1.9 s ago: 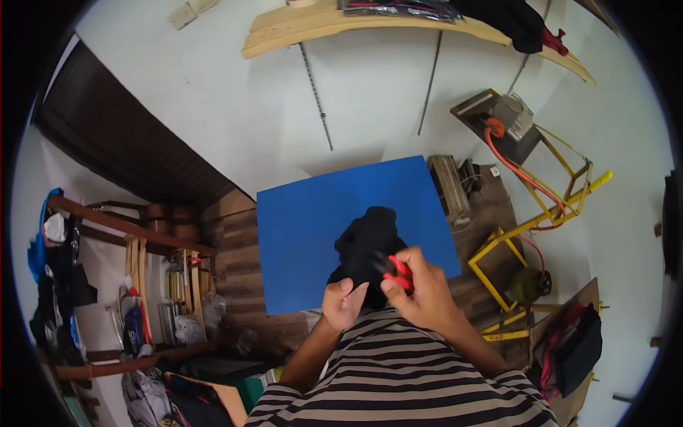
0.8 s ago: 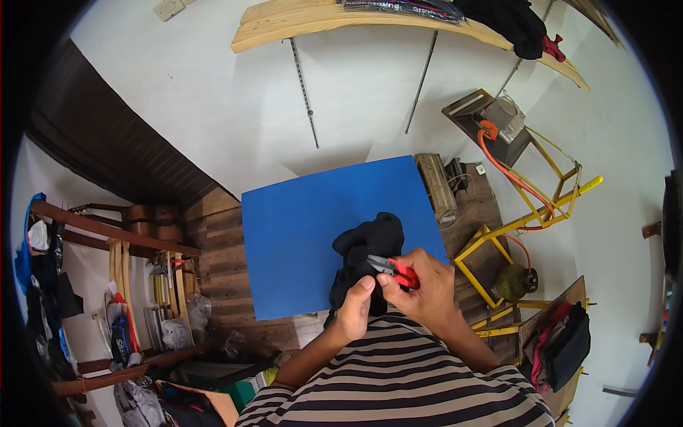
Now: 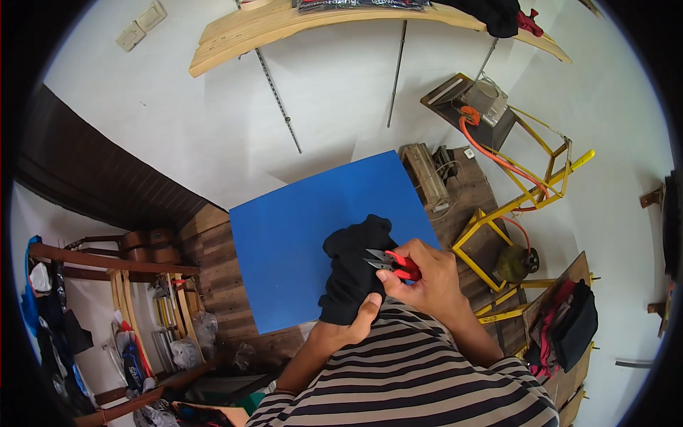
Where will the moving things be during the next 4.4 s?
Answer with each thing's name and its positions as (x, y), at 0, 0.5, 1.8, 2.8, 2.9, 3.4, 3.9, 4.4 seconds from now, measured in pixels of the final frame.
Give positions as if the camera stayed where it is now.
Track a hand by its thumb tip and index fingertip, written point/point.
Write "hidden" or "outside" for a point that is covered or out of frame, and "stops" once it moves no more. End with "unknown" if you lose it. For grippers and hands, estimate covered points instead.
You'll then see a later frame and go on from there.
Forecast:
black garment: (352, 267) (352, 274) (354, 278) (355, 276) (354, 275) (347, 281) (350, 282) (355, 267)
red-handled thread snips: (395, 264) (398, 275) (404, 260) (400, 242) (394, 246) (387, 249) (387, 257) (421, 217)
left hand: (375, 299)/(379, 265) (373, 307)/(382, 286) (374, 311)/(382, 298) (358, 313)/(363, 287) (357, 313)/(363, 285) (359, 290)/(353, 270) (353, 267)/(354, 258) (310, 247)/(332, 234)
right hand: (379, 273)/(401, 259) (389, 282)/(409, 270) (393, 267)/(414, 260) (400, 241)/(391, 248) (394, 245)/(385, 252) (367, 259)/(369, 261) (372, 261)/(386, 259) (406, 217)/(397, 223)

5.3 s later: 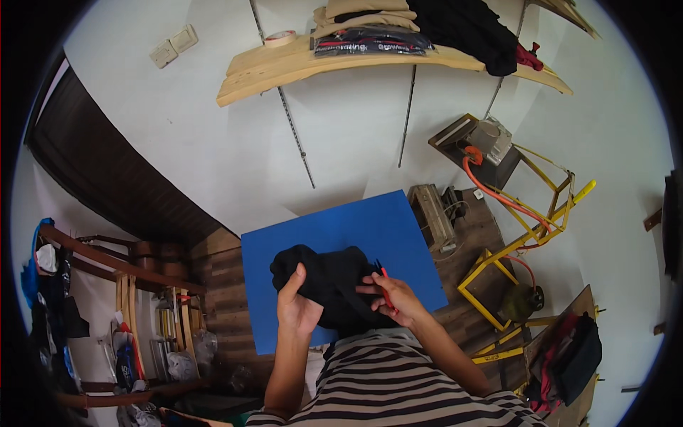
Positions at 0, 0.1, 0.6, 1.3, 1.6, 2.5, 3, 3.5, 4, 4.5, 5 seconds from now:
black garment: (331, 286) (328, 285) (329, 287) (337, 299) (340, 291) (384, 305) (394, 301) (393, 307) (418, 319) (478, 245) (454, 282)
red-handled thread snips: (385, 283) (381, 291) (401, 258) (445, 251) (452, 254) (482, 243) (474, 250) (442, 267) (462, 254) (526, 196) (498, 206)
left hand: (294, 267)/(308, 253) (289, 266)/(304, 253) (277, 263)/(290, 255) (308, 287)/(303, 271) (311, 281)/(299, 260) (321, 294)/(292, 272) (382, 285)/(374, 281) (377, 289)/(372, 285) (401, 327)/(412, 308) (504, 304)/(489, 268) (447, 292)/(449, 275)
right hand: (376, 272)/(366, 280) (370, 278)/(362, 286) (380, 267)/(381, 259) (423, 260)/(431, 243) (423, 269)/(437, 245) (454, 266)/(461, 242) (448, 258)/(449, 249) (435, 272)/(421, 271) (446, 271)/(449, 264) (499, 208)/(506, 197) (470, 227)/(480, 216)

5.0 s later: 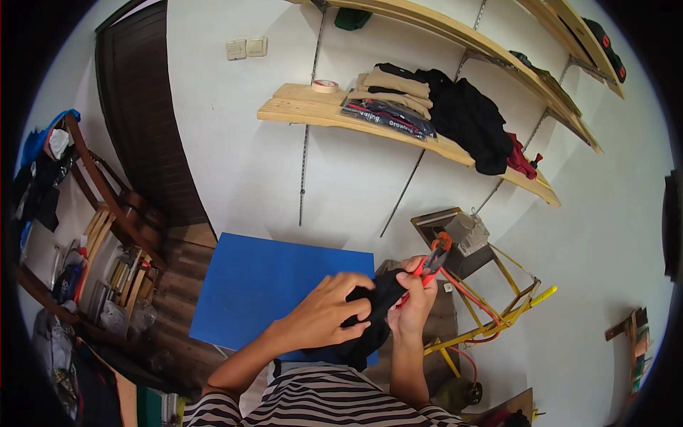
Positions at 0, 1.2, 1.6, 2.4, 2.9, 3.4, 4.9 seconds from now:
black garment: (374, 315) (341, 335) (335, 334) (318, 341) (300, 337) (309, 338) (316, 332)
red-handled thread snips: (430, 266) (401, 338) (396, 320) (342, 303) (325, 326) (335, 329) (337, 330)
left hand: (366, 323)/(371, 306) (298, 325)/(300, 318) (273, 328)/(283, 316) (311, 347)/(322, 338) (288, 334)/(304, 325) (294, 337)/(311, 328) (303, 330)/(323, 319)
right hand: (401, 276)/(412, 269) (377, 342)/(378, 333) (374, 318)/(377, 312) (320, 309)/(323, 301) (316, 329)/(329, 314) (323, 330)/(337, 318) (325, 330)/(337, 320)

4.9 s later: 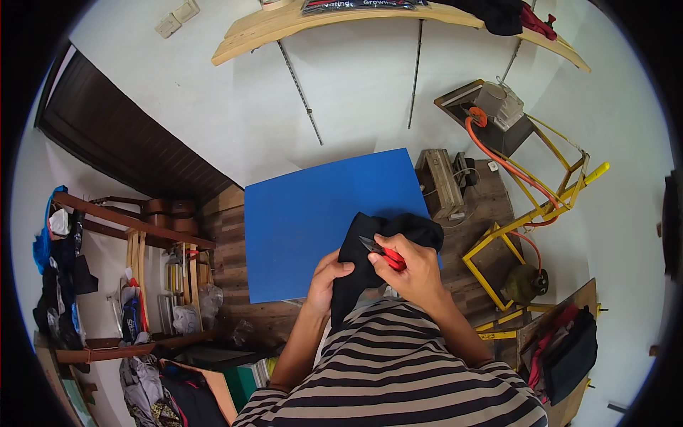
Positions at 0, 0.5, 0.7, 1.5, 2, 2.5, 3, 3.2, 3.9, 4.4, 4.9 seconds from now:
black garment: (363, 263) (371, 256) (374, 252) (363, 259) (363, 258) (370, 258) (383, 258) (387, 246) (365, 232) (366, 234) (363, 248)
red-handled thread snips: (385, 254) (400, 220) (403, 206) (385, 245) (385, 246) (395, 251) (422, 208) (437, 189) (395, 193) (391, 218) (385, 235)
left hand: (347, 265)/(367, 244) (351, 264)/(371, 240) (358, 262)/(368, 241) (344, 261)/(363, 241) (344, 268)/(366, 238) (358, 265)/(379, 239) (361, 262)/(383, 231) (369, 260)/(380, 241) (323, 238)/(347, 220) (334, 240)/(357, 222) (331, 257)/(355, 235)
right hand: (372, 257)/(382, 242) (383, 224)/(382, 225) (383, 211)/(387, 217) (372, 251)/(395, 257) (372, 249)/(392, 256) (380, 255)/(398, 260) (403, 213)/(408, 216) (412, 195)/(425, 197) (385, 196)/(393, 193) (383, 220)/(393, 216) (374, 236)/(391, 235)

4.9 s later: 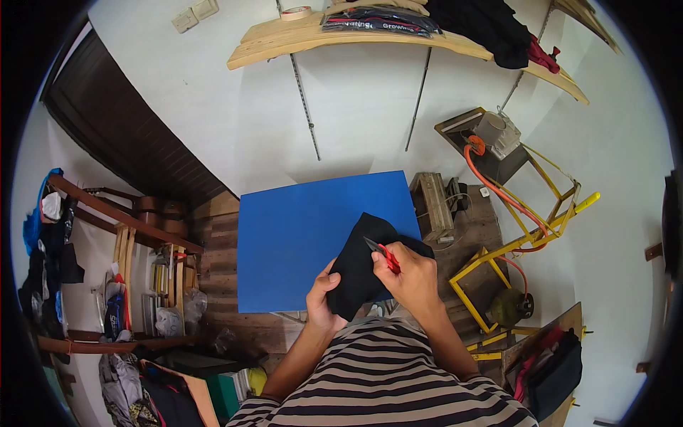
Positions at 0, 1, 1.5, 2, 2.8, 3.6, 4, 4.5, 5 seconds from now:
red-handled thread snips: (384, 255) (386, 256) (400, 219) (382, 237) (376, 259) (370, 266) (369, 270) (369, 272) (397, 246)
right hand: (374, 256)/(390, 256) (377, 257)/(391, 256) (399, 208)/(392, 226) (375, 239)/(385, 235) (369, 261)/(381, 259) (361, 269)/(378, 267) (359, 274)/(377, 272) (359, 275)/(376, 274) (377, 253)/(388, 249)

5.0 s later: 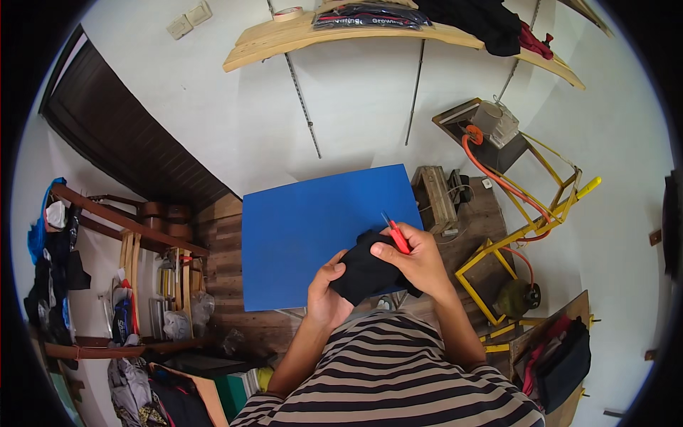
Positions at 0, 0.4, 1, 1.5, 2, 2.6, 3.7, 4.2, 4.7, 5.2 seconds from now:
black garment: (368, 269) (375, 262) (366, 253) (367, 249) (369, 243) (370, 240) (373, 243) (373, 244) (382, 264) (383, 259)
red-handled thread snips: (396, 235) (413, 227) (392, 241) (386, 249) (384, 255) (373, 262) (367, 271) (369, 273) (416, 222) (422, 214)
left hand: (339, 265)/(362, 250) (348, 255)/(365, 243) (335, 249)/(361, 233) (336, 249)/(363, 230) (338, 252)/(367, 229) (326, 252)/(364, 230) (314, 250)/(367, 233) (318, 252)/(366, 237) (340, 250)/(361, 250) (332, 230)/(348, 235)
right hand: (376, 242)/(387, 239) (388, 233)/(395, 240) (382, 244)/(396, 231) (375, 254)/(391, 244) (373, 257)/(387, 246) (365, 265)/(377, 253) (362, 276)/(372, 261) (361, 279)/(371, 263) (398, 221)/(392, 221) (399, 224)/(415, 213)

